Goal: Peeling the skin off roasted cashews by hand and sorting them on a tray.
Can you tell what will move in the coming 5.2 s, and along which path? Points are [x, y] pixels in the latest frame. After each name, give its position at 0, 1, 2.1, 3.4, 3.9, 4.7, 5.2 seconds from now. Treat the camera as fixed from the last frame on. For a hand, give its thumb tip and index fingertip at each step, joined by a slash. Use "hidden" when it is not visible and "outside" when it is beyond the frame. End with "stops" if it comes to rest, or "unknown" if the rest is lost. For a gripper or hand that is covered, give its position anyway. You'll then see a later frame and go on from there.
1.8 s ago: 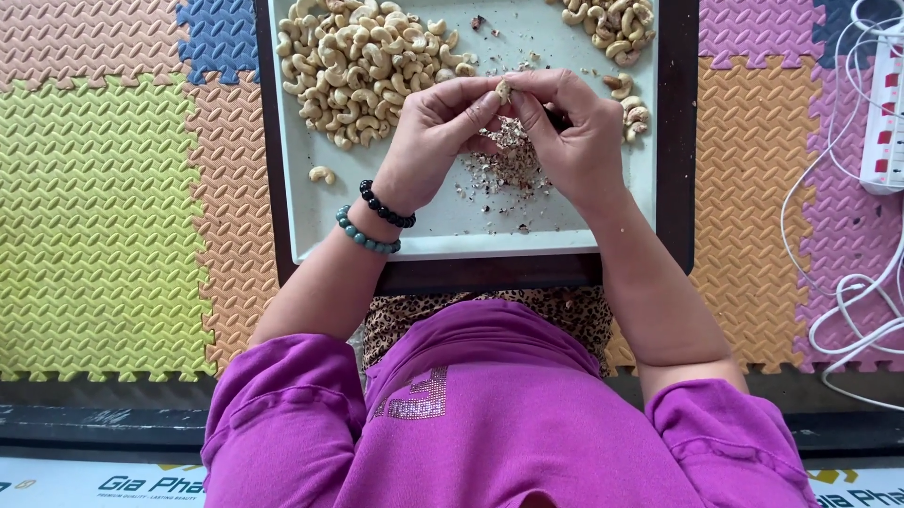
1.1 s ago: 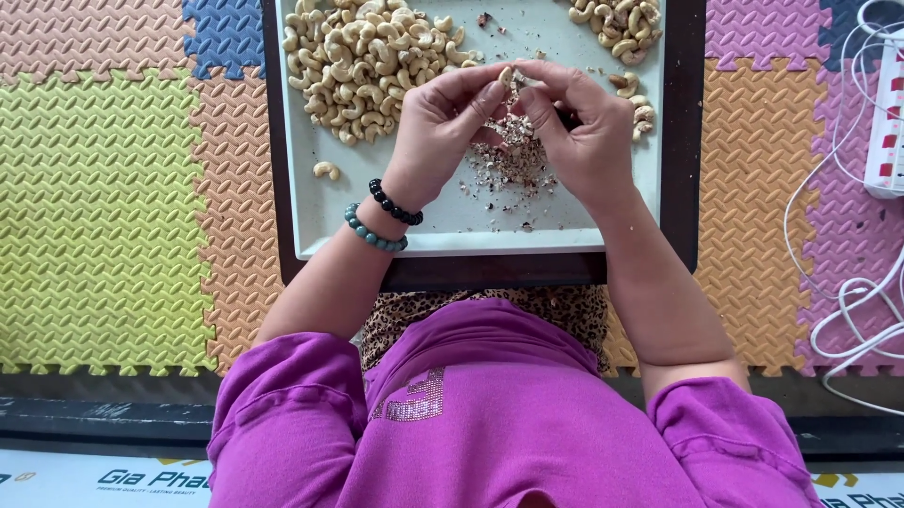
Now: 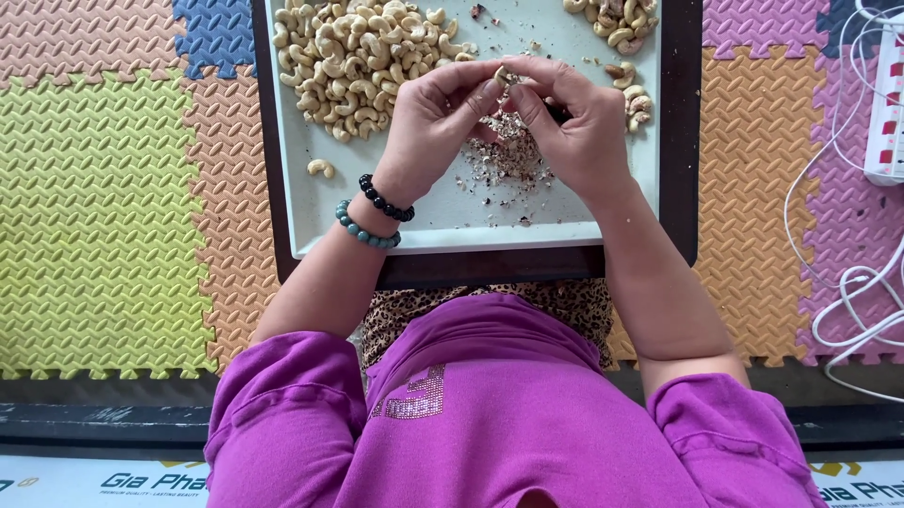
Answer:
small black-handled peeling knife: [558, 111] [555, 115] [668, 64] [574, 110] [566, 111] [570, 109] [562, 112]
left hand: [497, 93]/[503, 67] [500, 98]/[493, 66] [461, 52]/[468, 26] [496, 86]/[508, 50] [488, 87]/[503, 48] [484, 83]/[506, 56] [483, 82]/[494, 36]
right hand: [509, 98]/[508, 61] [511, 94]/[507, 64] [615, 63]/[626, 46] [513, 86]/[511, 65] [518, 95]/[519, 55] [519, 89]/[511, 65] [516, 92]/[517, 57]

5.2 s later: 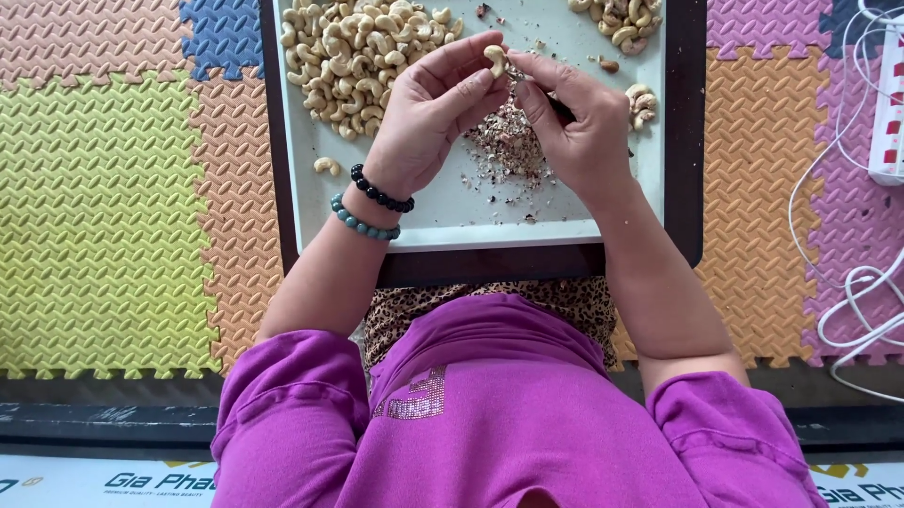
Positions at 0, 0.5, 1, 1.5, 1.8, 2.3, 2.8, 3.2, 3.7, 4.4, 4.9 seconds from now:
pale cashew: [494, 59] [498, 68] [502, 79] [500, 80] [504, 83] [501, 82] [501, 68] [501, 63] [501, 68] [501, 73] [507, 80]
left hand: [483, 81]/[493, 34] [487, 84]/[498, 51] [491, 89]/[501, 60] [496, 94]/[503, 59] [502, 103]/[506, 60] [496, 100]/[503, 65] [492, 80]/[505, 72] [491, 86]/[503, 74] [496, 90]/[506, 77] [497, 95]/[503, 81] [503, 102]/[510, 85]
right hand: [516, 90]/[516, 56] [517, 86]/[512, 64] [517, 84]/[515, 69] [512, 91]/[508, 66] [515, 88]/[508, 67] [513, 90]/[504, 70] [520, 91]/[513, 61] [521, 88]/[515, 55] [521, 92]/[513, 59] [515, 93]/[509, 61] [525, 82]/[518, 61]

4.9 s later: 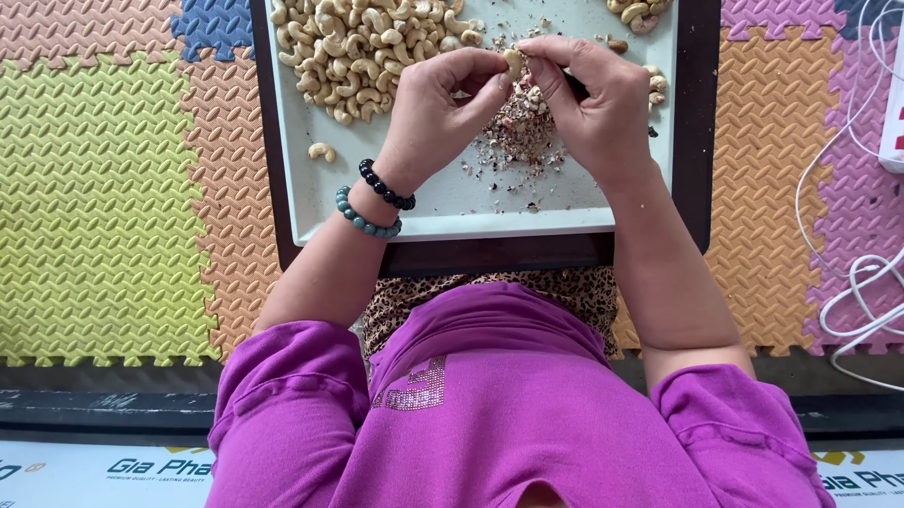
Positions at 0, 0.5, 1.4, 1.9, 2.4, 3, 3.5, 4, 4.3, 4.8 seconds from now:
small black-handled peeling knife: [576, 87] [568, 96] [572, 94] [567, 93] [575, 91] [584, 96] [579, 99] [577, 84] [571, 93] [683, 37]
left hand: [507, 85]/[515, 67] [493, 66]/[503, 53] [503, 81]/[511, 72] [504, 73]/[502, 53] [503, 77]/[504, 55] [500, 78]/[498, 64] [500, 81]/[491, 67] [496, 68]/[496, 65] [476, 58]/[496, 34] [378, 13]/outside
right hand: [531, 64]/[525, 42] [520, 77]/[520, 39] [526, 66]/[517, 43] [520, 80]/[518, 37] [531, 66]/[522, 39] [516, 67]/[514, 44] [512, 70]/[508, 39] [537, 52]/[537, 18] [519, 74]/[519, 41] [637, 32]/[649, 16]

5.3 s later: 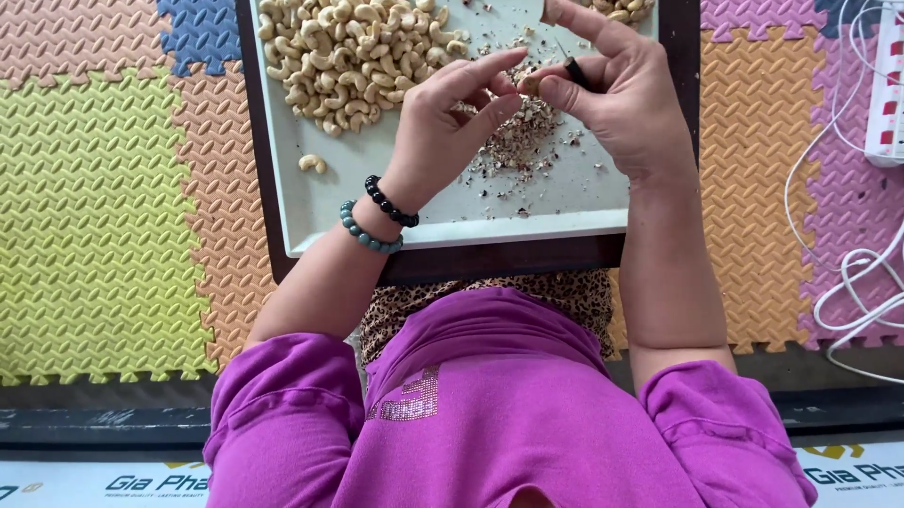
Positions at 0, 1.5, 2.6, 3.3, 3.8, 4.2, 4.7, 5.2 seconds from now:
small black-handled peeling knife: [581, 76] [681, 93] [551, 106] [567, 90] [548, 109] stops
left hand: [516, 105]/[521, 53] [502, 96]/[498, 65] [472, 70]/[471, 37] [479, 83]/[485, 42] [484, 83]/[473, 53] [492, 93]/[485, 60] [480, 83]/[474, 61] [472, 74]/[475, 54]
right hand: [536, 90]/[554, 4] [630, 84]/outside [499, 89]/[495, 50] [506, 94]/[524, 24] [500, 92]/[497, 54] [502, 85]/[501, 66] [497, 85]/[496, 54] [499, 84]/[501, 48]

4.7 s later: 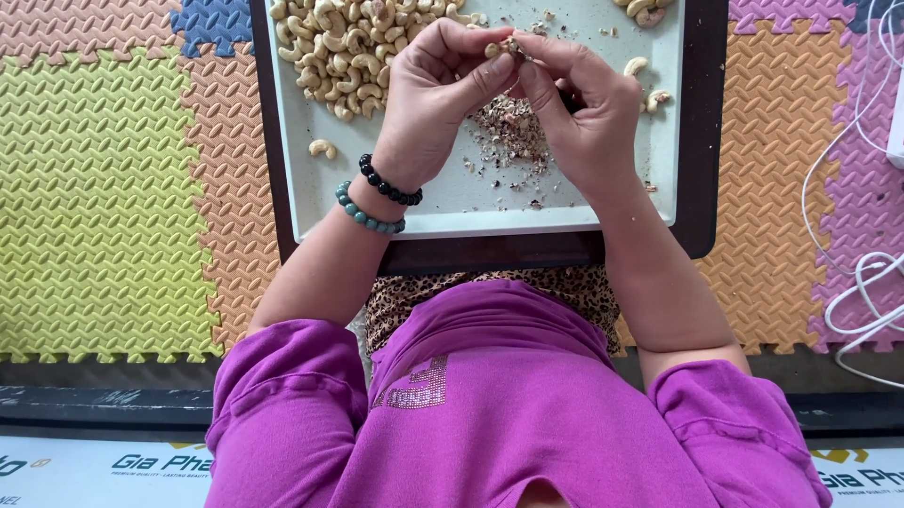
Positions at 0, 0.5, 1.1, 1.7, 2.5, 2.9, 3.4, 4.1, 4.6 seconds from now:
left hand: [500, 70]/[494, 46] [491, 60]/[496, 39] [499, 65]/[498, 36] [501, 63]/[505, 32] [496, 61]/[500, 31] [497, 61]/[507, 28] stops

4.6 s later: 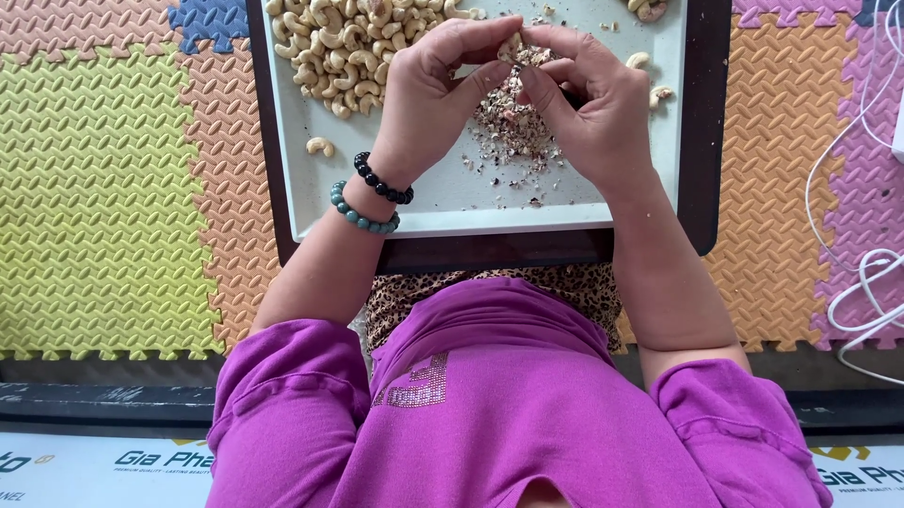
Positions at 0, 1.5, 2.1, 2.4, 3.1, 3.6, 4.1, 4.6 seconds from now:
left hand: [508, 73]/[515, 23] [504, 70]/[507, 23] [507, 72]/[513, 28] [504, 66]/[504, 18] [505, 69]/[513, 27] [505, 72]/[521, 42] [508, 72]/[520, 39] [505, 74]/[516, 34]
right hand: [518, 82]/[530, 34] [519, 84]/[526, 35] [526, 65]/[524, 41] [521, 78]/[526, 35] [521, 70]/[531, 32] [534, 62]/[530, 40] [529, 70]/[530, 46] [522, 79]/[526, 43]

